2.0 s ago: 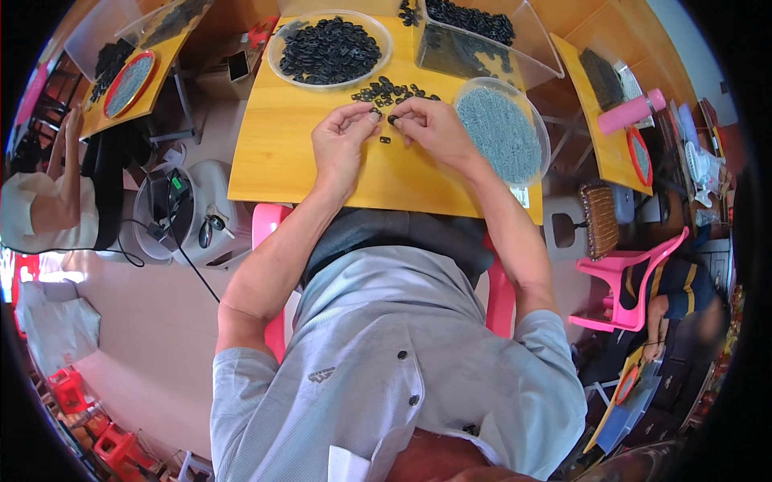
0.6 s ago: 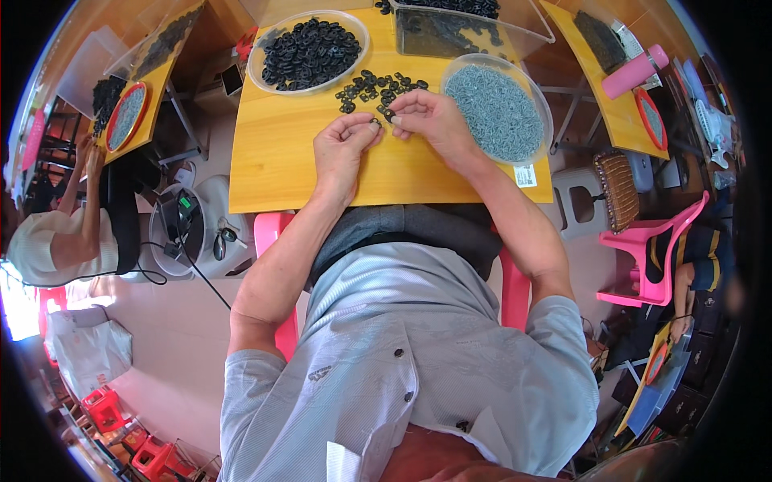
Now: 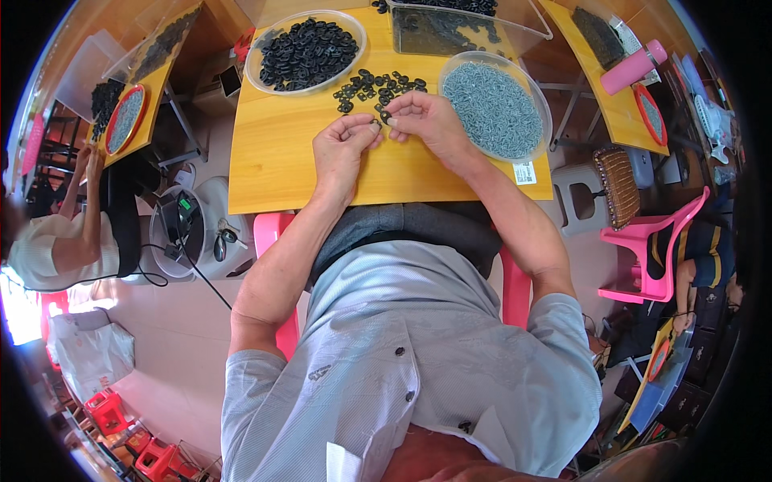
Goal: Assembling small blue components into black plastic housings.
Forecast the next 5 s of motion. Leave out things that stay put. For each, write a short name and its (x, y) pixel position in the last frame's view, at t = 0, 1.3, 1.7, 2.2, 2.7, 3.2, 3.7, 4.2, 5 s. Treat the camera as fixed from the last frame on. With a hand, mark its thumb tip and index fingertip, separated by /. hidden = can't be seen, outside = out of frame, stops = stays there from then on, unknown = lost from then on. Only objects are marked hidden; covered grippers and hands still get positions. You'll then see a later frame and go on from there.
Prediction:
small black plastic insert: (375, 122) (388, 132) (387, 137) (395, 130) hidden hidden hidden hidden hidden
black oval plastic housing: (386, 116) (393, 131) (392, 137) (398, 130) hidden hidden hidden hidden hidden
left hand: (374, 127)/(371, 117) (391, 142)/(390, 121) (393, 148)/(390, 127) (391, 137)/(385, 118) (324, 100)/(323, 89) (357, 117)/(358, 109) (370, 129)/(370, 118) stops
right hand: (392, 122)/(388, 114) (400, 127)/(398, 120) (397, 133)/(396, 126) (402, 129)/(402, 122) (368, 87)/(369, 83) (379, 127)/(383, 123) (382, 121)/(377, 124) (472, 86)/(472, 82) (457, 91)/(458, 89)

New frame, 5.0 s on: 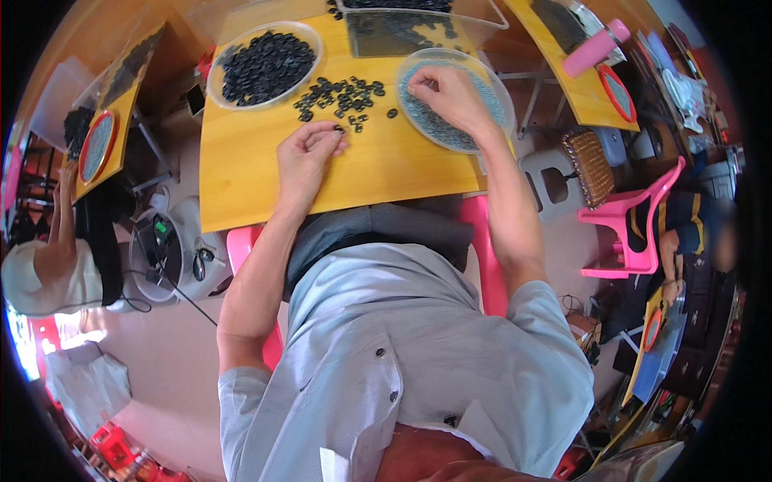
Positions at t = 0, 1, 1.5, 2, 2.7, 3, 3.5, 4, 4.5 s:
small black plastic insert: (339, 128) (350, 133) (349, 134) (349, 132) (333, 124) (323, 119) (324, 120) (334, 124) (335, 125)
black oval plastic housing: hidden hidden hidden hidden hidden hidden (353, 97) (349, 118) (345, 120)
left hand: (335, 132)/(334, 125) (350, 141)/(349, 132) (349, 140)/(349, 133) (348, 138)/(349, 133) (336, 127)/(336, 121) (326, 121)/(325, 115) (326, 123)/(325, 116) (334, 128)/(331, 121) (336, 129)/(334, 123)
right hand: (415, 90)/(417, 87) (368, 130)/(367, 126) (362, 131)/(361, 125) (360, 130)/(361, 126) (363, 94)/(361, 92) (358, 101)/(350, 96) (361, 97)/(353, 89) (357, 120)/(350, 111) (351, 121)/(349, 114)

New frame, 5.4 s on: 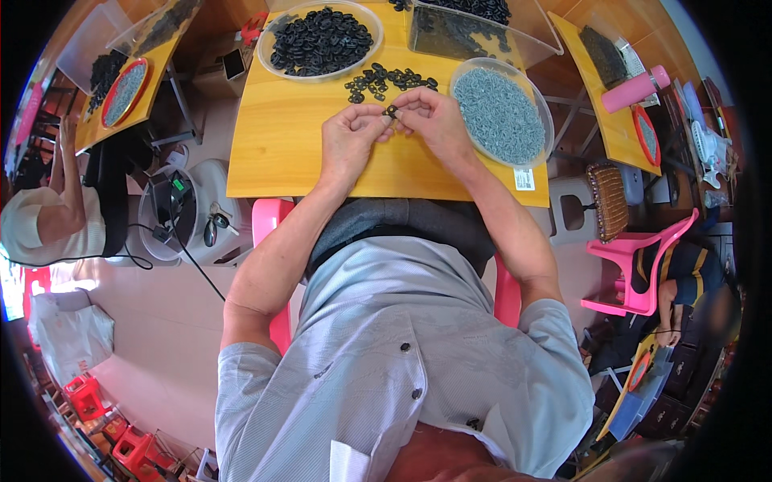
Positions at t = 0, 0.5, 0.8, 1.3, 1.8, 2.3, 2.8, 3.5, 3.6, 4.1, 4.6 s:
small black plastic insert: (386, 113) (388, 116) (388, 119) (396, 130) (397, 137) (399, 139) hidden hidden hidden hidden hidden
black oval plastic housing: (392, 111) (393, 114) (390, 118) (401, 130) (401, 137) (402, 138) hidden hidden hidden hidden hidden
small black plastic insert: hidden hidden hidden hidden hidden hidden (408, 121) (407, 117) (407, 117) (389, 114) (385, 109)
left hand: (386, 116)/(384, 111) (390, 124)/(386, 111) (390, 125)/(386, 111) (402, 142)/(401, 120) (407, 147)/(403, 129) (408, 147)/(404, 134) (416, 161)/(398, 156) (418, 165)/(400, 162) (413, 160)/(399, 157) (386, 121)/(384, 111) (378, 112)/(377, 105)
right hand: (399, 113)/(396, 107) (402, 115)/(394, 110) (399, 117)/(392, 111) (407, 125)/(408, 116) (406, 131)/(405, 123) (407, 134)/(407, 125) (388, 42)/(386, 40) (415, 118)/(413, 112) (415, 118)/(414, 112) (397, 112)/(399, 113) (414, 96)/(410, 102)

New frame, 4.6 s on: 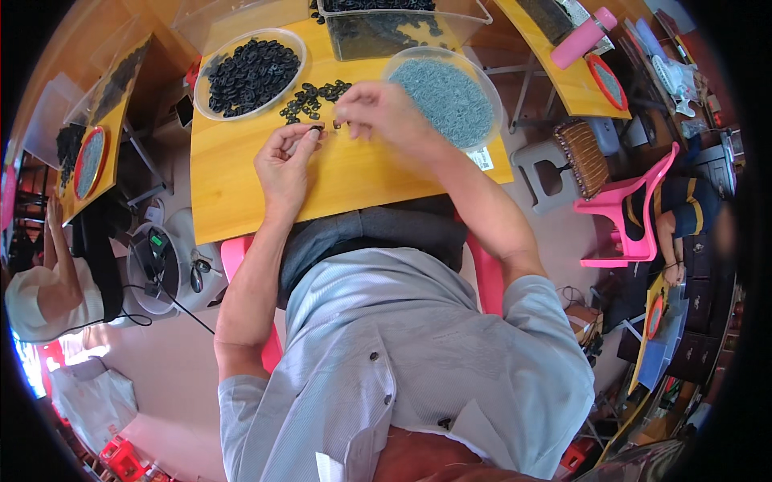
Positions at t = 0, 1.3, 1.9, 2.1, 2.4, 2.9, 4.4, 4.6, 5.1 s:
small black plastic insert: (317, 128) hidden (324, 132) (325, 132) (329, 133) (328, 133) (328, 131) (330, 132) (333, 135)
right hand: (342, 108)/(342, 114) (404, 81)/(402, 84) (400, 84)/(399, 83) (400, 82)/(401, 81) (407, 69)/(403, 66) (401, 80)/(399, 76) (339, 126)/(337, 125) (339, 129)/(339, 128) (343, 135)/(344, 133)

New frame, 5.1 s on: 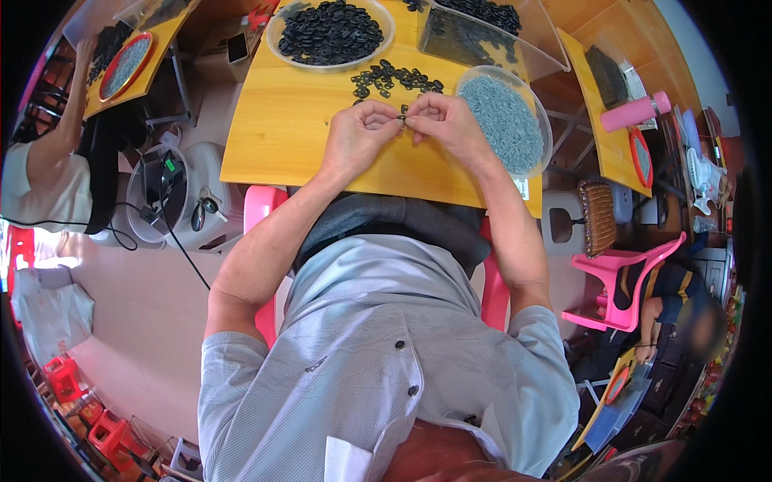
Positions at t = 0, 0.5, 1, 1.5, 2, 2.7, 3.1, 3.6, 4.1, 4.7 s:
small black plastic insert: (401, 118) (399, 118) (335, 71) (372, 91) (386, 102) (366, 89) (375, 96) (385, 106) (390, 108) (393, 112)
black oval plastic housing: hidden hidden hidden (385, 120) (398, 117) (386, 111) (399, 126) (396, 117) (410, 108) (405, 110)
left hand: (398, 122)/(397, 118) (396, 123)/(393, 119) (335, 74)/(333, 70) (369, 93)/(366, 87) (381, 105)/(380, 100) (364, 91)/(361, 85) (374, 99)/(370, 94) (380, 107)/(379, 102) (388, 110)/(386, 106) (392, 115)/(390, 111)
right hand: (409, 121)/(409, 120) (409, 119)/(408, 120) (391, 107)/(388, 98) (390, 124)/(389, 118) (404, 120)/(404, 115) (388, 114)/(391, 109) (397, 129)/(399, 122) (402, 118)/(401, 111) (416, 110)/(411, 98) (413, 110)/(406, 102)

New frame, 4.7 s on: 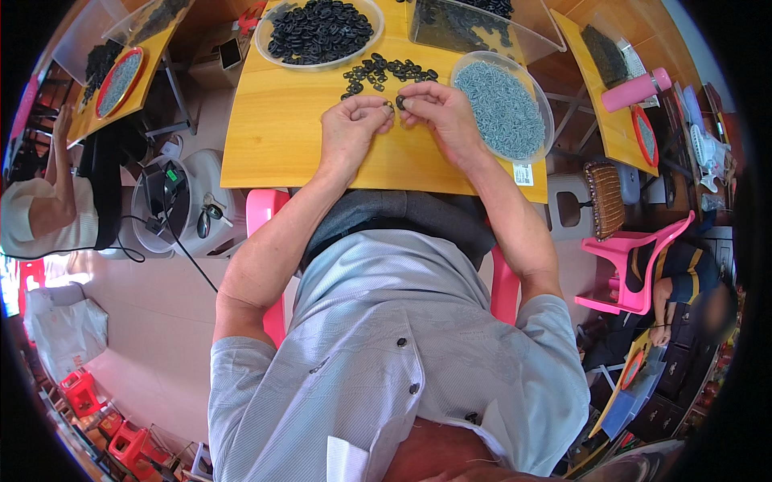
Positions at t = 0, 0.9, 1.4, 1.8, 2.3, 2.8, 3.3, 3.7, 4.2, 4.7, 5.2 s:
small black plastic insert: (388, 105) (390, 107) (397, 113) (396, 120) (392, 122) hidden hidden hidden hidden hidden hidden
black oval plastic housing: (401, 102) (395, 105) (402, 114) (400, 120) (395, 122) hidden hidden hidden hidden hidden hidden
small black plastic insert: hidden hidden hidden hidden hidden hidden hidden hidden (350, 86) (373, 80) (385, 104)
left hand: (387, 108)/(385, 104) (386, 108)/(385, 105) (402, 124)/(400, 108) (403, 132)/(396, 111) (401, 132)/(392, 117) (326, 69)/(324, 62) (331, 79)/(329, 68) (337, 82)/(337, 71) (341, 82)/(342, 73) (369, 85)/(371, 80) (380, 105)/(379, 103)
right hand: (408, 102)/(401, 94) (403, 104)/(397, 99) (407, 107)/(406, 104) (405, 114)/(406, 110) (400, 119)/(403, 116) (398, 16)/(395, 9) (368, 95)/(372, 92) (372, 69)/(362, 69) (365, 81)/(356, 81) (378, 85)/(380, 81) (396, 109)/(395, 105)

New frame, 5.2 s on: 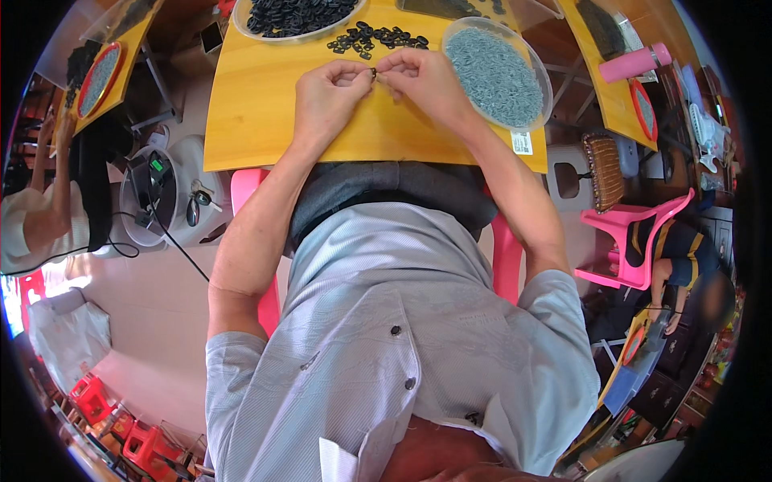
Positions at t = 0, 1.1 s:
right hand: (384, 77)/(383, 73) (408, 92)/(407, 89)

